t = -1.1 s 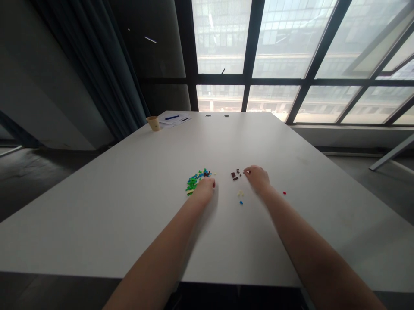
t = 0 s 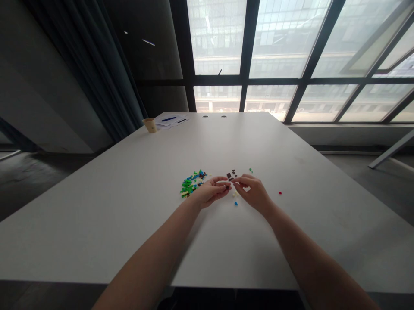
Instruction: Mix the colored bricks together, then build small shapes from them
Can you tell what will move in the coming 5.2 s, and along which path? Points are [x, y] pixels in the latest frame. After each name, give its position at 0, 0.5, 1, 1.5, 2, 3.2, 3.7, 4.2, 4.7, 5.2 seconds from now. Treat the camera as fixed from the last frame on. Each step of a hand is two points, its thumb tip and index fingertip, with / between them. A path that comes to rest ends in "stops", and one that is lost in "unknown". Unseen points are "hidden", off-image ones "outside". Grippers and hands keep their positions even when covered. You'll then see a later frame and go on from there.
tiny brown brick: [231, 183] [229, 186] [246, 177] [237, 179] stops
small brown brick: hidden hidden hidden hidden hidden [229, 185] [229, 183] [238, 178] stops
left hand: [229, 187]/[226, 179] [230, 184]/[226, 181] [218, 180]/[217, 180] [204, 189]/[207, 188] [204, 191]/[207, 191] [230, 183]/[228, 181] [231, 184]/[230, 184] [223, 180]/[222, 182] [203, 186]/[204, 186] [200, 185]/[203, 185]
right hand: [236, 185]/[231, 183] [232, 189]/[228, 185] [248, 178]/[245, 177] [239, 178]/[237, 178] [256, 171]/[255, 171] [230, 186]/[227, 184] [232, 184]/[229, 184] [240, 179]/[238, 180] [242, 179]/[240, 181] [244, 182]/[240, 182]

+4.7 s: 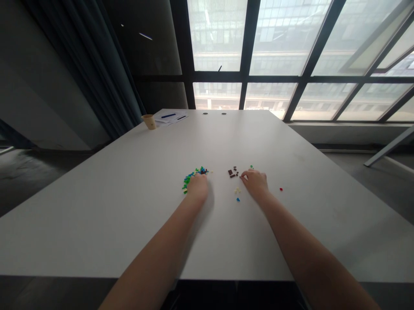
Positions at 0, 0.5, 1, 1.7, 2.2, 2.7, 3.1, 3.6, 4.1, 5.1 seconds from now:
small green brick: hidden hidden hidden [230, 179] [232, 178] [258, 171] [256, 171] stops
dark brown brick: hidden hidden hidden hidden hidden hidden hidden hidden [205, 183] [228, 180]
left hand: [204, 183]/[205, 183] [202, 181]/[204, 182] [203, 180]/[206, 178] [231, 177]/[225, 176] [231, 179]/[227, 176] [205, 185]/[206, 182] [203, 184]/[206, 184] [203, 183]/[206, 183] [201, 183]/[204, 182] [228, 181]/[231, 179]
right hand: [243, 176]/[241, 178] [245, 179]/[241, 178] [255, 173]/[250, 169] [234, 181]/[230, 176] [237, 178]/[235, 178] [261, 172]/[259, 172] [261, 174]/[258, 173] [264, 171]/[259, 168] [260, 172]/[256, 170] [231, 181]/[230, 179]

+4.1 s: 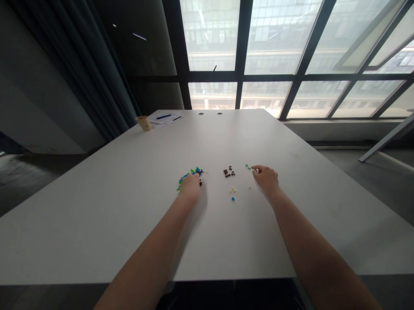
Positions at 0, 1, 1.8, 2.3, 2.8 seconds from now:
dark brown brick: [201, 183] [222, 180] [230, 175] stops
left hand: [196, 184]/[199, 182] [223, 180]/[226, 178] [218, 179]/[220, 173] [211, 181]/[210, 178] [200, 182]/[203, 184]
right hand: [255, 171]/[251, 168] [226, 181]/[224, 179] [233, 178]/[232, 177] [234, 177]/[233, 178] [237, 176]/[232, 176]

